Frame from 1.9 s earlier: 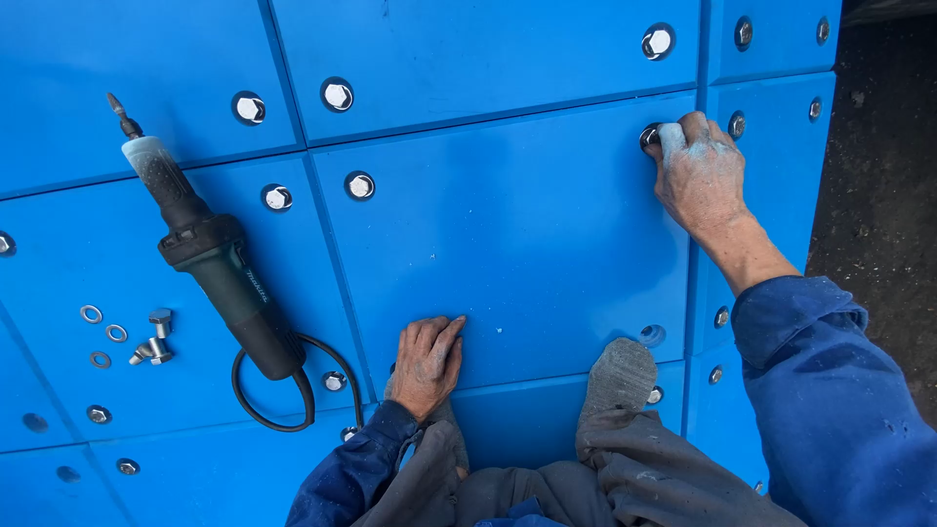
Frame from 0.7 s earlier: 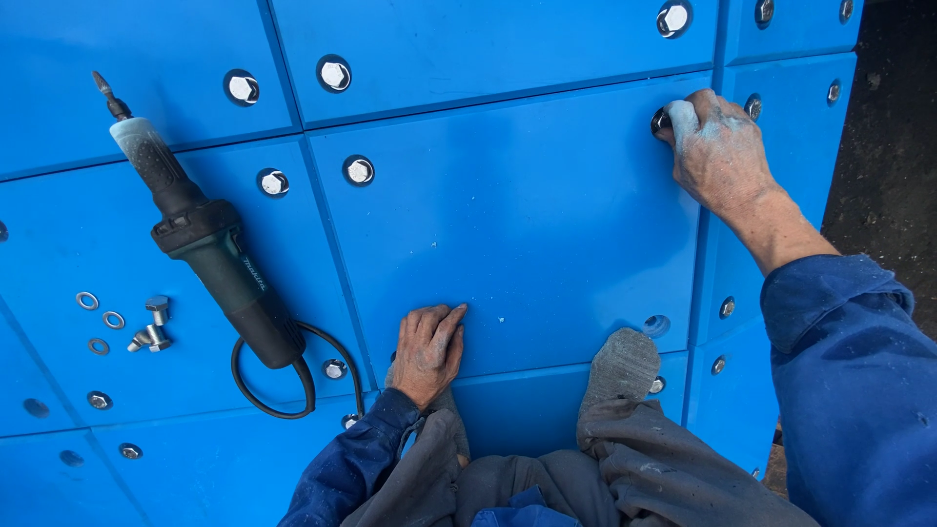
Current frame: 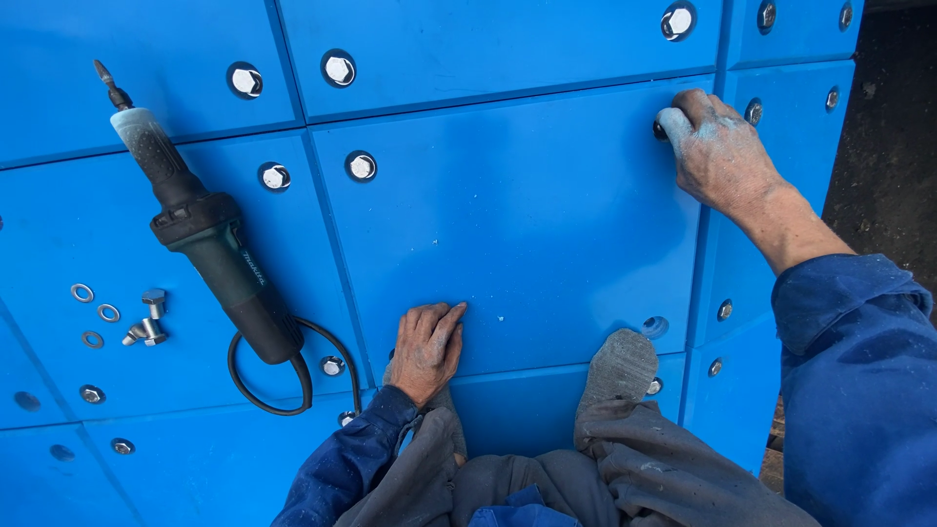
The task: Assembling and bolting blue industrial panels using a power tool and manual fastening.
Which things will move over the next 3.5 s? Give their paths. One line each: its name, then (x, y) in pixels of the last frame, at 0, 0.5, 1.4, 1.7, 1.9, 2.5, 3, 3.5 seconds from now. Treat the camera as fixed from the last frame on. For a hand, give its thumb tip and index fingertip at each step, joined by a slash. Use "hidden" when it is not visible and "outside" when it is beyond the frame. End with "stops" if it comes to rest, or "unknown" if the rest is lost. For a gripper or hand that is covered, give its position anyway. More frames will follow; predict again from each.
right hand: (689, 136)/(672, 113) (663, 129)/(693, 126) (666, 127)/(688, 118) (667, 132)/(684, 124) (669, 134)/(681, 116) (670, 130)/(698, 118) (670, 131)/(690, 111) (669, 135)/(685, 117)

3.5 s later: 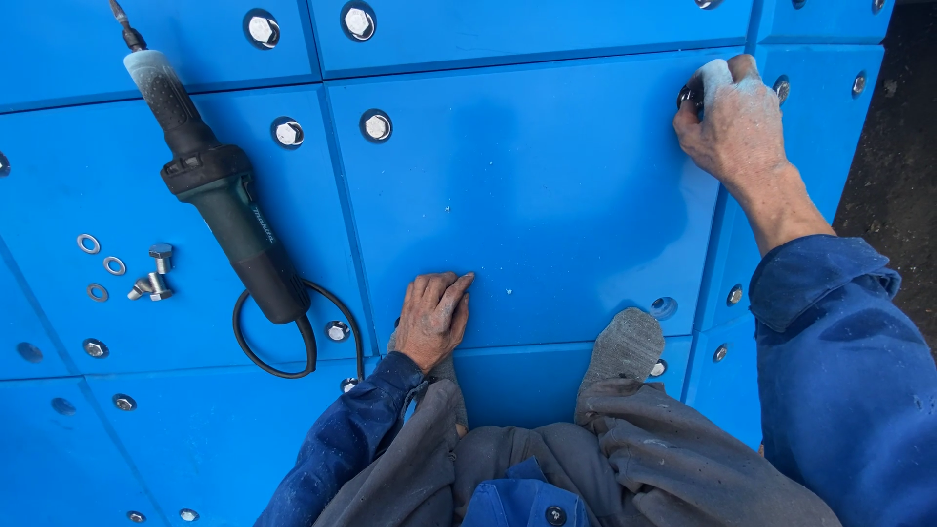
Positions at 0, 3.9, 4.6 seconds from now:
right hand: (687, 106)/(705, 87) (597, 104)/(601, 97) (694, 107)/(706, 90)

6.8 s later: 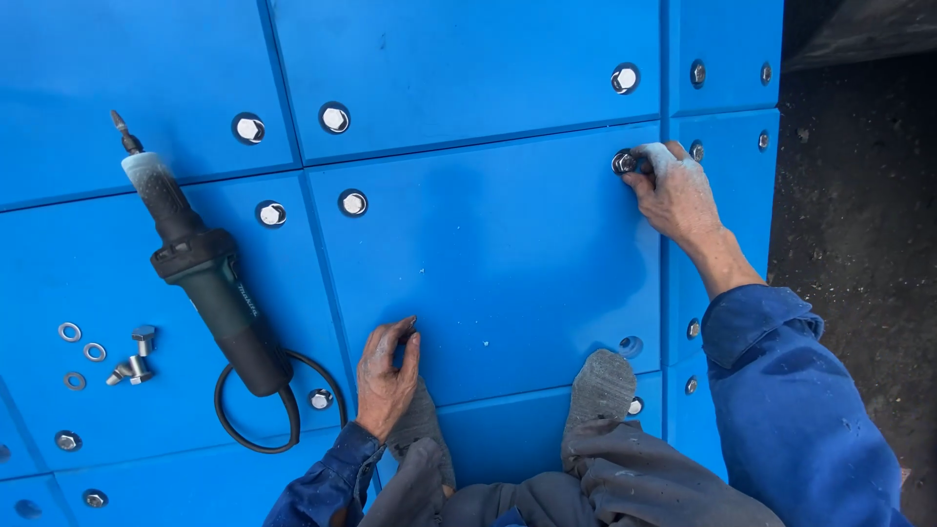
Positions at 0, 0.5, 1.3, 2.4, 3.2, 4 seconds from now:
left hand: (420, 344)/(416, 324) (494, 274)/(490, 252) (624, 170)/(620, 127) (571, 180)/(560, 143) (628, 170)/(622, 139) (631, 160)/(633, 149)
right hand: (629, 180)/(640, 156) (636, 179)/(641, 167) (627, 151)/(658, 125) (627, 170)/(660, 126) (629, 173)/(660, 123) (631, 172)/(651, 148)

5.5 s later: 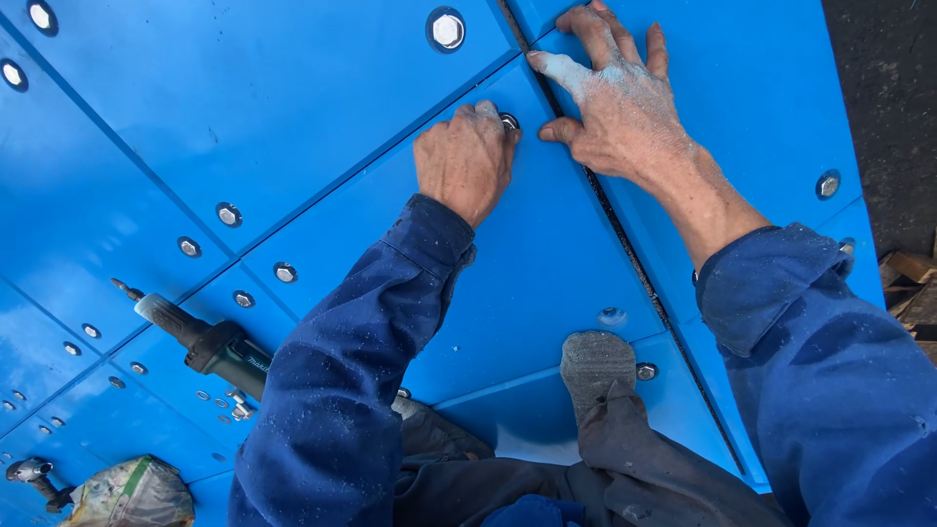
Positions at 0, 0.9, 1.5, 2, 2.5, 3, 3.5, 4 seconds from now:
steel hex bolt: (507, 126) (503, 134) (507, 132) (511, 136) (515, 139) stops
steel hex bolt: (237, 414) (237, 414) (237, 414) (237, 414) (239, 421) (224, 415) (286, 409) (506, 404)
flat steel washer: (224, 420) (224, 420) (224, 420) (224, 420) (224, 429) (241, 410) (303, 413) (487, 408)
left hand: (517, 134)/(486, 133) (427, 188)/(394, 158) (427, 194)/(397, 162) (284, 432)/(259, 417) (243, 423)/(235, 425) (236, 421)/(225, 422) (290, 419)/(280, 411) (486, 407)/(486, 386)
right hand: (542, 135)/(533, 65) (532, 131)/(512, 131) (526, 143)/(529, 134) unknown

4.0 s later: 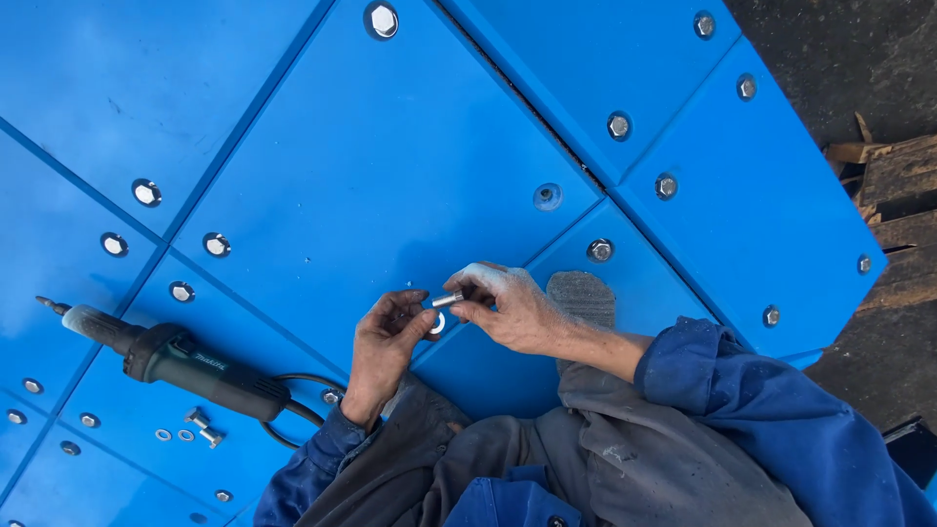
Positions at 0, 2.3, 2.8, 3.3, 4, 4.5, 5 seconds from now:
steel hex bolt: (445, 299) hidden hidden (548, 234) (539, 204) stops
flat steel washer: (435, 322) hidden hidden (539, 236) (536, 205) hidden hidden

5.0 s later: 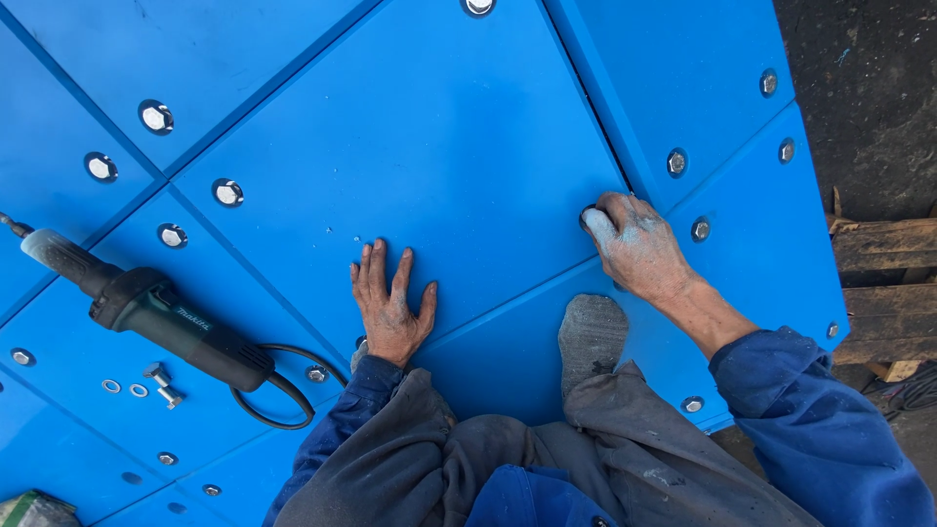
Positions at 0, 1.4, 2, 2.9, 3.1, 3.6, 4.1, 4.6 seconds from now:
left hand: (435, 287)/(410, 254) (438, 286)/(412, 253) (439, 285)/(413, 252) (436, 287)/(410, 252) (439, 283)/(423, 241) (594, 238)/(589, 209) (599, 219)/(604, 196) (608, 218)/(593, 205)
right hand: (600, 230)/(591, 216) (600, 236)/(591, 217) (590, 228)/(596, 213) (607, 236)/(622, 210) (618, 241)/(632, 222) (611, 214)/(648, 176) (612, 212)/(637, 191) (642, 210)/(652, 203)

